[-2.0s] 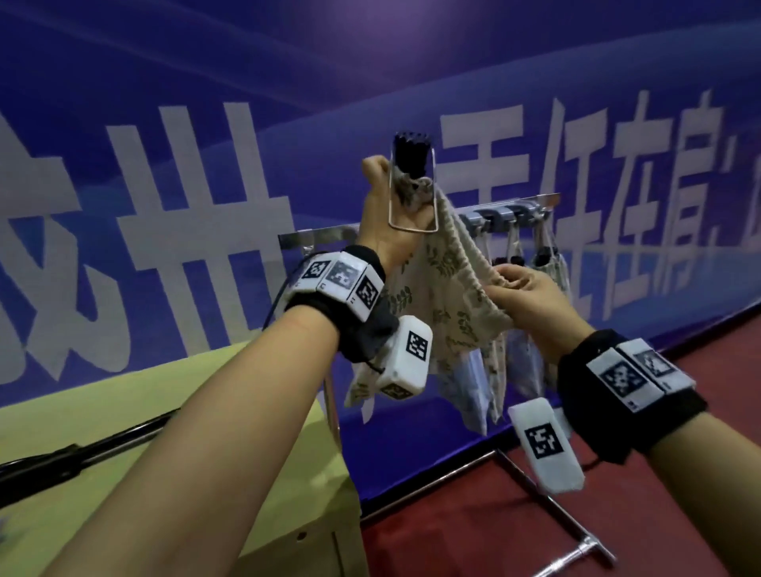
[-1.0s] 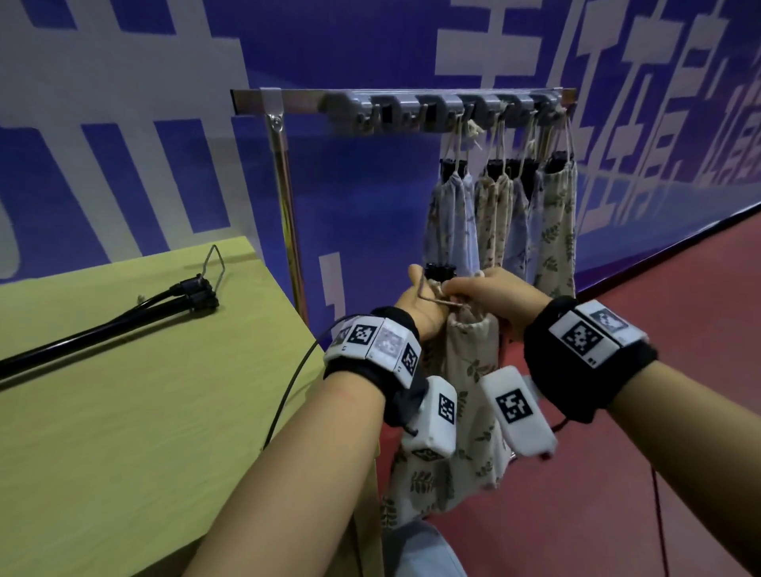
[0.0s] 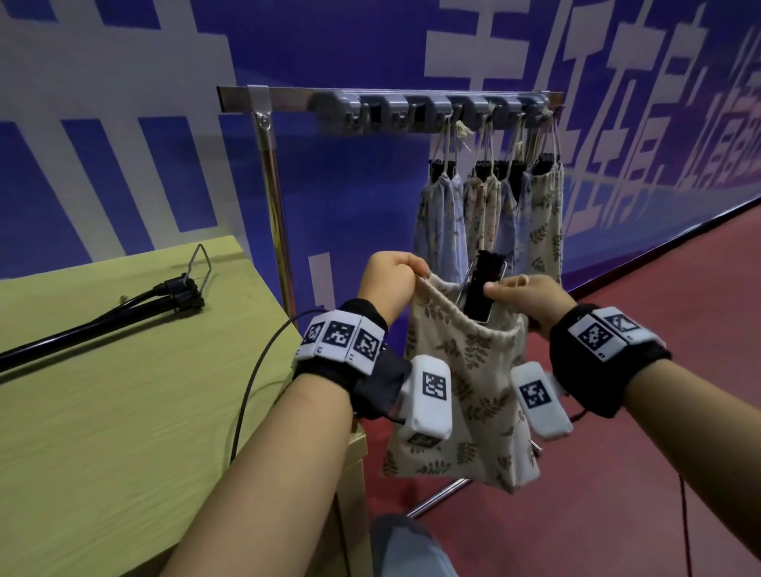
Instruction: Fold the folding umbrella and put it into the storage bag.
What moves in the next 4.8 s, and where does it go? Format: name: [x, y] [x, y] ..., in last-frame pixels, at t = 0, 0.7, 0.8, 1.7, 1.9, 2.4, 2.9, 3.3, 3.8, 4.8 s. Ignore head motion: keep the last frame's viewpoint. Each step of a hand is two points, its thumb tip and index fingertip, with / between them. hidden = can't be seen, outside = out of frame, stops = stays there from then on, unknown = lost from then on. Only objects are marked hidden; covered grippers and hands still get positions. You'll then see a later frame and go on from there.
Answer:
cream leaf-print drawstring bag: [467, 393] [437, 418] [429, 431] [429, 436] [428, 437] [415, 430] [422, 424] [417, 425] [435, 431] [420, 443]
black hand pump with wire foot: [482, 285] [434, 313] [428, 315] [414, 316] [407, 320] [423, 312] [437, 301] [434, 315] [421, 318] [407, 325]
left hand: [399, 287]/[428, 278] [387, 279]/[396, 266] [381, 279]/[390, 270] [385, 279]/[395, 271] [384, 281]/[394, 275] [370, 283]/[381, 258] [379, 272]/[375, 248] [395, 245]/[404, 237] [401, 278]/[403, 272] [404, 288]/[389, 260]
right hand: [483, 290]/[500, 300] [498, 307]/[478, 317] [495, 303]/[477, 311] [455, 285]/[453, 283] [461, 291]/[455, 290] [442, 284]/[437, 271] [465, 275]/[455, 269] [461, 291]/[452, 289] [471, 288]/[458, 281] [423, 286]/[428, 291]

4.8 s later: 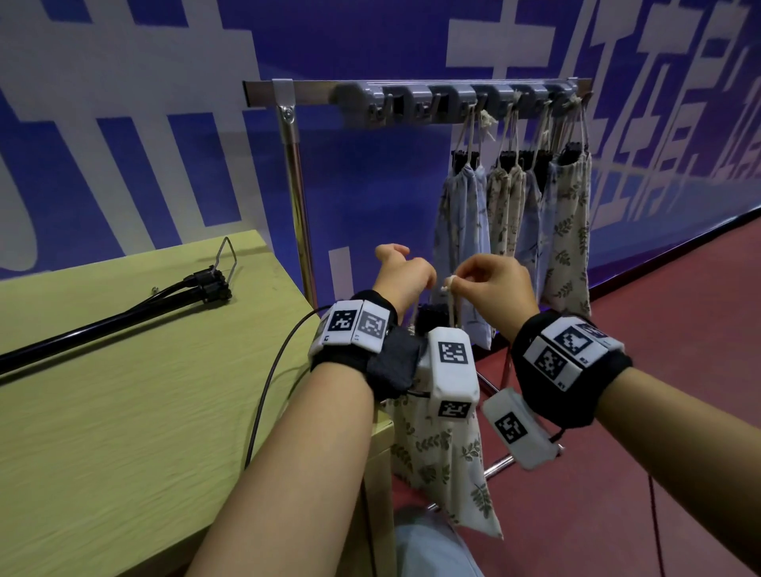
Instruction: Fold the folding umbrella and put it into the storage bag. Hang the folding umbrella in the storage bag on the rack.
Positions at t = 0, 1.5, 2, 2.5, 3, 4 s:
cream leaf-print drawstring bag: [445, 434] [462, 320] [439, 253] [414, 268] [418, 274] [418, 274]
black hand pump with wire foot: [430, 318] [470, 196] [461, 174] [453, 155] [455, 153] [444, 151]
left hand: [428, 280]/[413, 251] [427, 164]/[441, 134] [423, 83]/[437, 52] [398, 167]/[410, 141] [379, 163]/[391, 142] [35, 307]/[45, 282]
right hand: [447, 278]/[453, 283] [455, 186]/[449, 193] [445, 94]/[438, 104] [435, 163]/[439, 151] [455, 168]/[461, 147] [206, 256]/[241, 254]

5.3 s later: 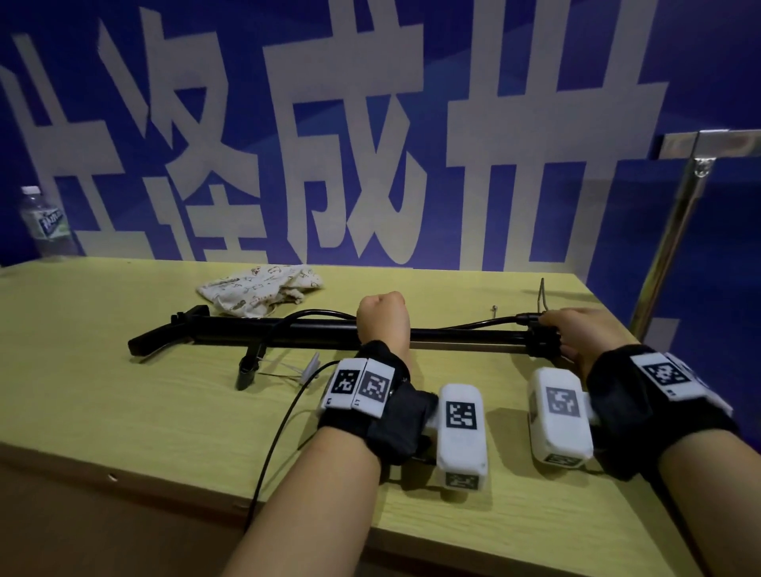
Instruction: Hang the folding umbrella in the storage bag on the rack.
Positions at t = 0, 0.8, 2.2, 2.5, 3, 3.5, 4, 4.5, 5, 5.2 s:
black hand pump with T-handle and hose: [333, 334] [356, 319] [380, 301] [375, 317] stops
left hand: [395, 307]/[397, 304] [312, 305]/[322, 316] [312, 266]/[323, 279] [298, 285]/[304, 302] [317, 291]/[315, 309] [334, 289]/[334, 304] [338, 288]/[340, 303] [343, 282]/[344, 297] [355, 282]/[355, 296] [359, 282]/[358, 293]
right hand: [541, 327]/[538, 324] [569, 305]/[550, 291] [620, 285]/[622, 277] [611, 282]/[613, 269] [590, 296]/[596, 283] [574, 303]/[580, 288] [558, 301]/[572, 292] [559, 302]/[573, 295] [549, 304]/[558, 295] [541, 305]/[551, 294]

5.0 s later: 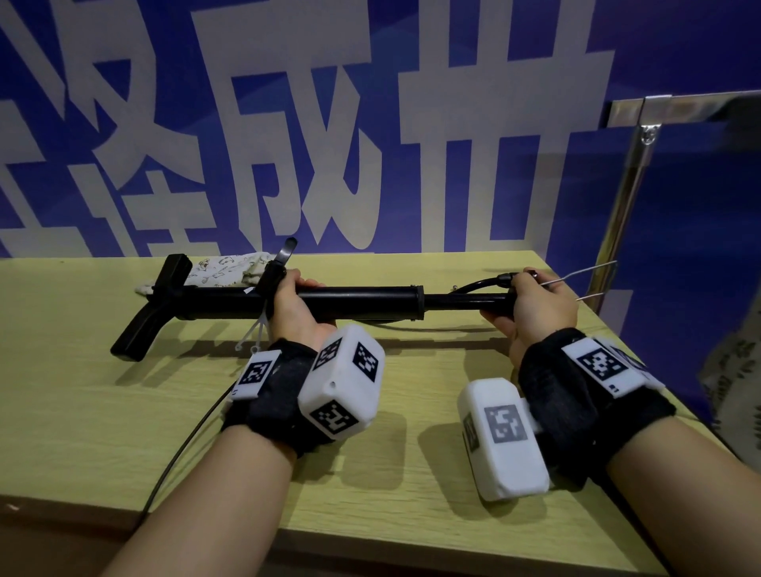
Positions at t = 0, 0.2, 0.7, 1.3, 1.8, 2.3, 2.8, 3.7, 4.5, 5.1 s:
black hand pump with T-handle and hose: [333, 302] [333, 302] [331, 304] [325, 304] [338, 298] [368, 274] [424, 264] [459, 228] [458, 259] [446, 292]
left hand: [302, 267]/[301, 281] [306, 266]/[304, 279] [310, 269]/[309, 283] [302, 264]/[307, 278] [331, 260]/[320, 260] [357, 254]/[352, 252] [345, 251]/[350, 258] [293, 283]/[300, 278] [267, 253]/[281, 241] [262, 261]/[284, 256]
right hand: [505, 279]/[514, 269] [497, 280]/[507, 269] [496, 283]/[501, 271] [481, 291]/[483, 282] [451, 296]/[453, 293] [479, 259]/[495, 257] [538, 247]/[554, 241] [576, 250]/[577, 257] [569, 252]/[584, 251] [562, 256]/[565, 256]

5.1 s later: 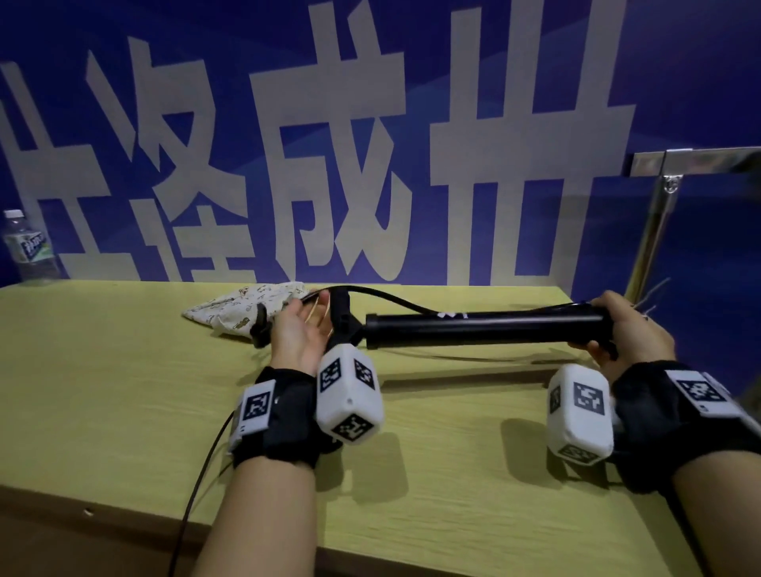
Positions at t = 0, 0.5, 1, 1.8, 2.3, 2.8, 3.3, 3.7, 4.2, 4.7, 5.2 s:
black hand pump with T-handle and hose: [476, 328] [496, 328] [491, 350] [507, 371] [504, 370] [507, 371] [516, 373] [518, 376] [505, 361] [501, 359] [526, 376]
left hand: [306, 294]/[326, 290] [334, 295]/[343, 306] [351, 338]/[350, 329] [371, 323]/[368, 312] [365, 348]/[375, 326] [398, 340]/[393, 327] [390, 352]/[384, 341] [391, 354]/[383, 339] [403, 357]/[402, 345] stops
right hand: [589, 299]/[592, 298] [605, 306]/[610, 299] [599, 323]/[678, 334] [407, 338]/[400, 338] [396, 345]/[405, 358] [401, 341]/[418, 348] [398, 351]/[414, 354] [440, 313]/[436, 322] unknown

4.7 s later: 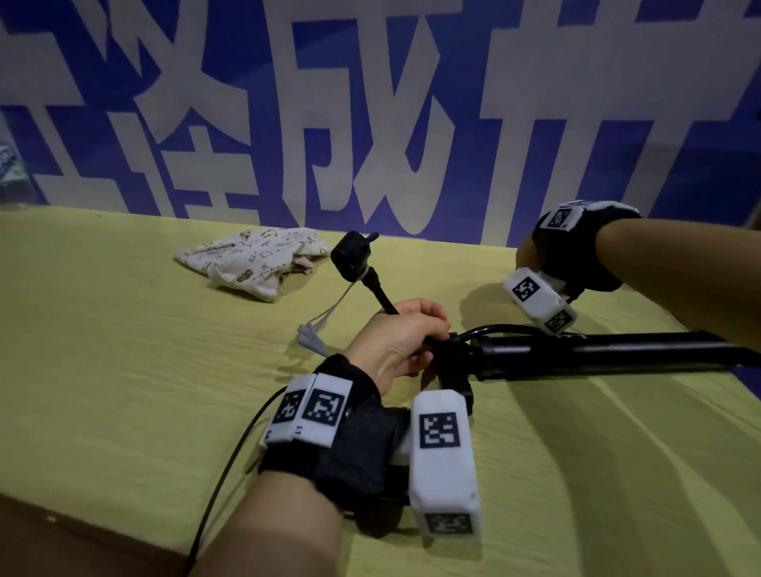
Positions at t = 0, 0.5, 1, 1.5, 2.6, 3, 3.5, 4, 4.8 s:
black hand pump with T-handle and hose: [577, 355] [604, 377] [602, 368] [648, 389] [739, 413] [756, 415] outside outside [563, 366]
small metal inflation needle: hidden hidden [495, 289] [525, 321] [462, 308] [457, 317] [455, 318] [455, 323] hidden
left hand: [444, 334]/[447, 321] [443, 329]/[441, 318] [385, 288]/[366, 286] [372, 285]/[395, 286] [465, 333]/[458, 336] [465, 331]/[462, 335] [465, 323]/[462, 344] [466, 337]/[466, 358] [307, 242]/[321, 252]
right hand: [535, 286]/[535, 288] [484, 245]/[491, 254] [513, 284]/[512, 285] [547, 313]/[539, 321] [481, 299]/[478, 305] [471, 308]/[469, 314] [459, 312]/[452, 310] [458, 321]/[460, 327] [536, 334]/[547, 328]

